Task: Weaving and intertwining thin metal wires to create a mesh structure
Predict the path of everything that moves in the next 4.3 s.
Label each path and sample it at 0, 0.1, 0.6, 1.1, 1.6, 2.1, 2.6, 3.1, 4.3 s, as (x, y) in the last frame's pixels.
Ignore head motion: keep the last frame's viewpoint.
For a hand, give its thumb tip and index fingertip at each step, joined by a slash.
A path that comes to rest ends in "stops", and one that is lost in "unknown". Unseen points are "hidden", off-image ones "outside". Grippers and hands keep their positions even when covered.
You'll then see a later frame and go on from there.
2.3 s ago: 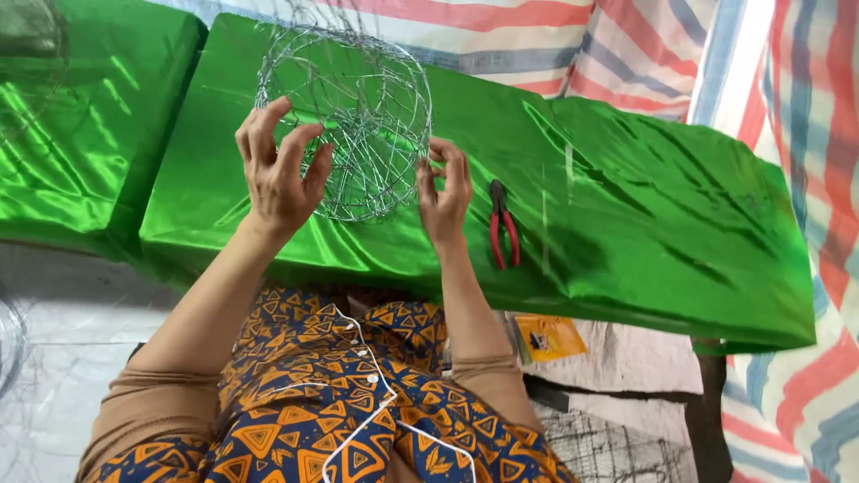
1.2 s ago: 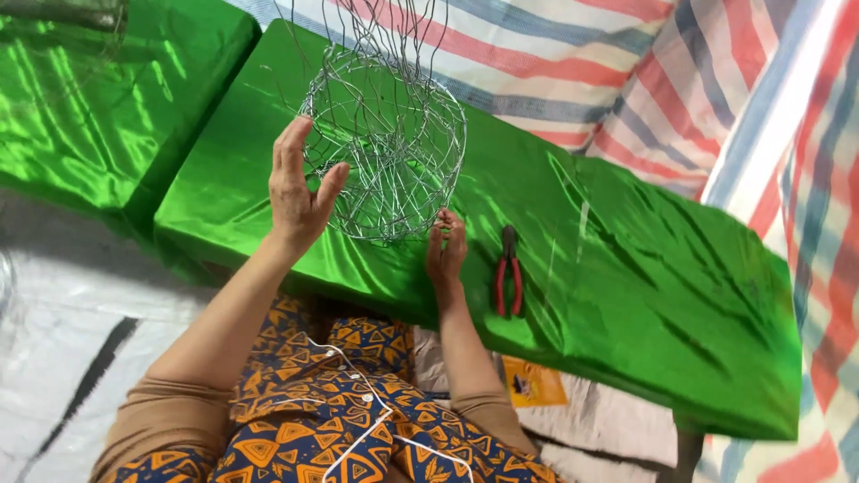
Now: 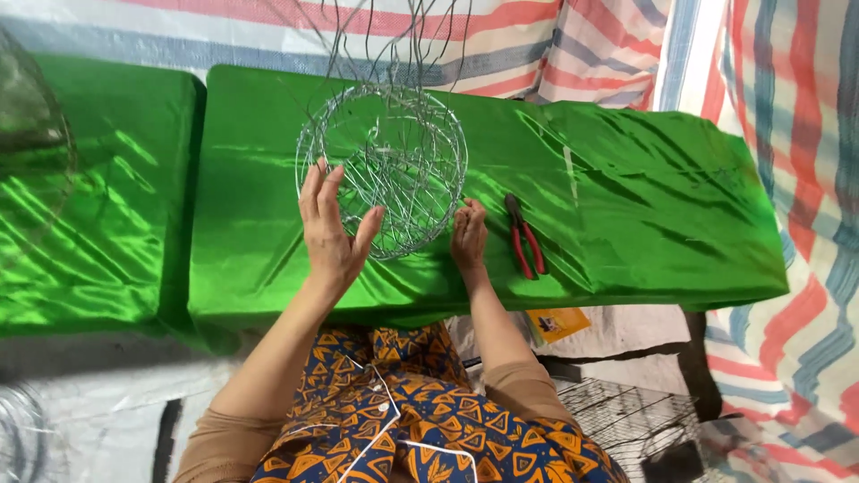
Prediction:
round silver wire mesh basket frame: (384, 166) (385, 166) (383, 175) (390, 175) (393, 172) (396, 167) (410, 145) (402, 141) (410, 154)
left hand: (383, 210)/(342, 168) (386, 208)/(344, 166) (369, 206)/(334, 171) (370, 210)/(336, 178) (385, 249)/(303, 193) (392, 250)/(313, 190) (403, 231)/(316, 162) (414, 238)/(341, 167) (332, 220)/(342, 208)
right hand: (461, 212)/(466, 201) (461, 212)/(464, 205) (465, 215)/(464, 202) (469, 218)/(469, 205) (469, 209)/(472, 182) (466, 204)/(473, 178) (493, 169)/(500, 142) (487, 158)/(484, 141) (490, 161)/(477, 147)

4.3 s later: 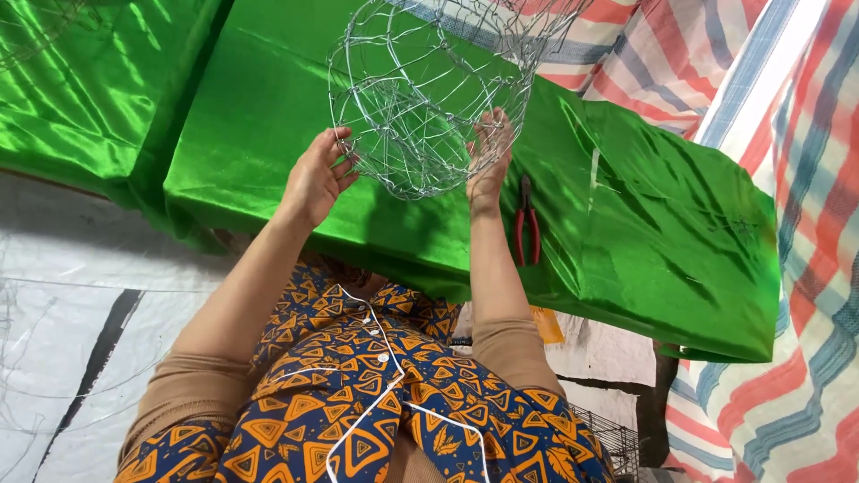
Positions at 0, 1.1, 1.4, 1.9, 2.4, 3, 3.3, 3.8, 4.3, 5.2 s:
round silver wire mesh basket frame: (429, 91) (474, 97) (490, 87) (482, 83) (482, 83) (469, 95) (461, 114) (468, 123) (469, 122) (455, 124)
left hand: (327, 132)/(342, 126) (400, 161)/(403, 150) (415, 151)/(419, 144) (420, 156)/(424, 149) (419, 164)/(424, 157) (411, 185)/(414, 175) (402, 210)/(406, 196) (432, 177)/(414, 137) (452, 171)/(425, 136) (411, 153)/(405, 131)
right hand: (508, 127)/(500, 110) (557, 142)/(584, 133) (428, 205)/(448, 177) (430, 179)/(444, 170) (431, 180)/(439, 171) (429, 202)/(443, 189) (452, 211)/(461, 201) (462, 212)/(474, 204) (462, 206)/(476, 187) (439, 211)/(434, 201)

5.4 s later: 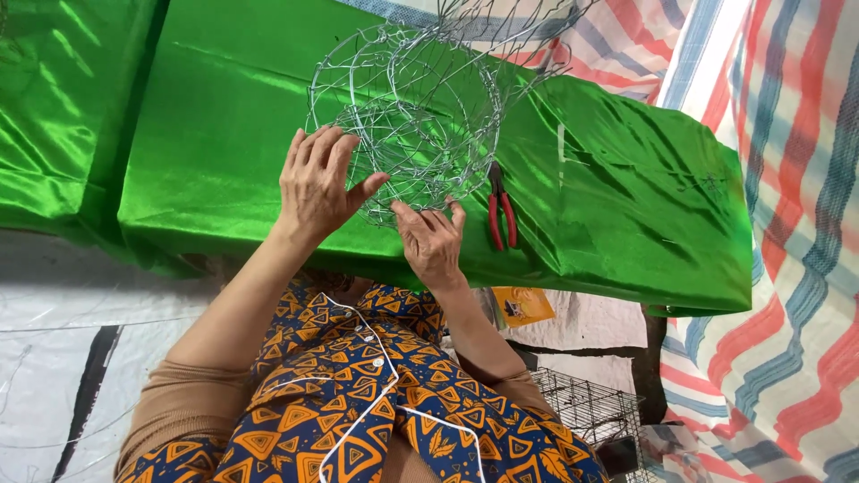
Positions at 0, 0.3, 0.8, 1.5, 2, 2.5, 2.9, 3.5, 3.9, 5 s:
round silver wire mesh basket frame: (404, 118) (402, 119) (400, 122) (400, 127) (398, 126) (402, 133) (408, 130) (392, 102) (373, 107) (395, 124)
left hand: (385, 171)/(354, 135) (377, 166)/(352, 137) (380, 177)/(348, 139) (362, 190)/(309, 135) (325, 166)/(290, 128) (313, 144)/(309, 117) (333, 164)/(324, 130) (380, 235)/(337, 171) (409, 268)/(368, 200) (364, 256)/(370, 250)
right hand: (400, 213)/(391, 202) (399, 215)/(388, 203) (400, 225)/(401, 201) (483, 200)/(500, 182) (494, 181)/(502, 158) (487, 185)/(495, 163) (495, 177)/(504, 155) (491, 74)/(480, 50) (465, 28)/(418, 25) (499, 115)/(477, 97)

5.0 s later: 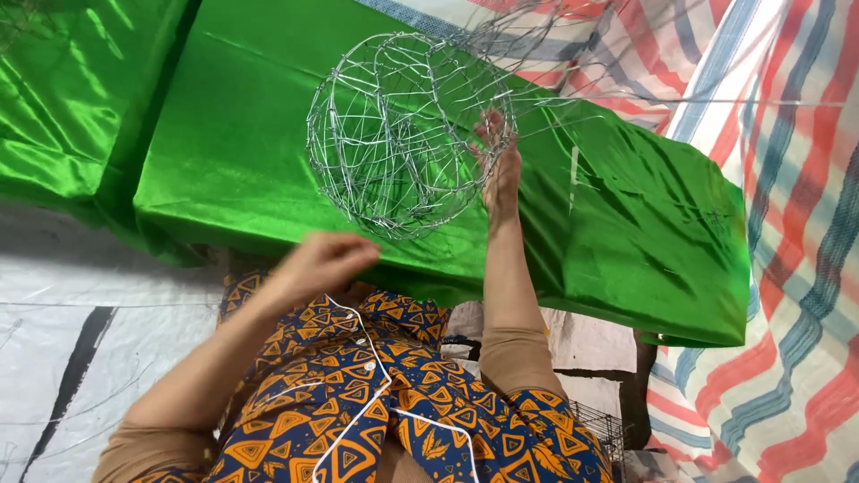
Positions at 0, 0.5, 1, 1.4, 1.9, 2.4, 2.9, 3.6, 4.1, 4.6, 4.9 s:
round silver wire mesh basket frame: (411, 131) (396, 129) (385, 105) (378, 111) (366, 114) (352, 106) (355, 104) (344, 102) (345, 104) (342, 105) (338, 107)
left hand: (374, 260)/(380, 254) (310, 138)/(299, 99) (271, 27)/(299, 7) outside/(318, 2) (277, 12)/outside (286, 10)/outside (310, 5)/outside (378, 123)/(299, 52) (359, 107)/(295, 47) (345, 114)/(349, 81) (361, 127)/(340, 120)
right hand: (514, 131)/(494, 112) (506, 139)/(489, 114) (487, 177)/(481, 142) (473, 208)/(465, 168) (443, 209)/(441, 172) (411, 218)/(419, 171) (405, 139)/(431, 100) (391, 138)/(412, 106) (389, 145)/(410, 113) (378, 155)/(403, 120) (370, 158)/(396, 126)

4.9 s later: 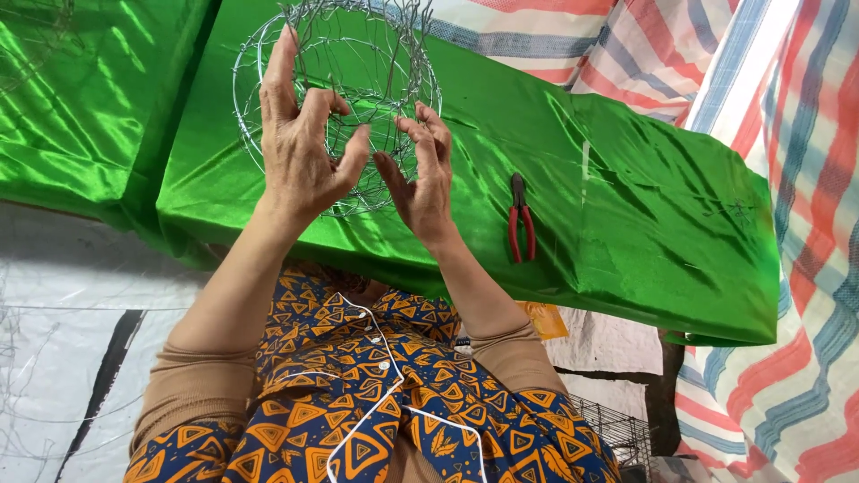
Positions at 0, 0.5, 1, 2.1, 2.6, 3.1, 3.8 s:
left hand: (362, 124)/(342, 117) (356, 108)/(340, 114) (352, 98)/(342, 108) (346, 95)/(337, 107) (358, 93)/(344, 108) (353, 92)/(341, 105) (345, 69)/(318, 77)
right hand: (371, 154)/(396, 122) (370, 163)/(393, 128) (385, 152)/(395, 137) (358, 191)/(373, 124) (356, 189)/(393, 122) (362, 190)/(376, 123) (375, 150)/(372, 117)

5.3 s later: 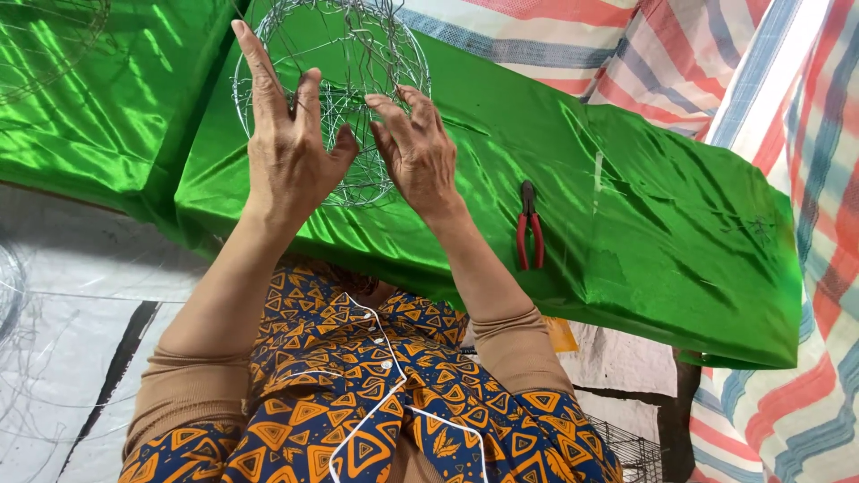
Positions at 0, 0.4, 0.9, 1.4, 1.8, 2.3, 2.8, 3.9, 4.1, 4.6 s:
round silver wire mesh basket frame: (333, 97) (332, 94) (332, 97) (333, 98) (334, 97) (330, 96) (329, 95) (318, 87) stops
left hand: (342, 121)/(314, 71) (339, 114)/(318, 112) (336, 108)/(321, 110) (359, 107)/(353, 103) (330, 111)/(334, 107) (330, 114)/(331, 96) (351, 108)/(347, 91) (264, 50)/(245, 17) (271, 50)/(254, 19) (285, 28)/outside
right hand: (373, 122)/(374, 98) (361, 122)/(361, 93) (360, 112)/(367, 105) (362, 112)/(371, 103) (363, 118)/(370, 108) (366, 125)/(361, 98) (367, 131)/(385, 98) (360, 126)/(376, 93) (332, 120)/(356, 102) (344, 101)/(359, 80)

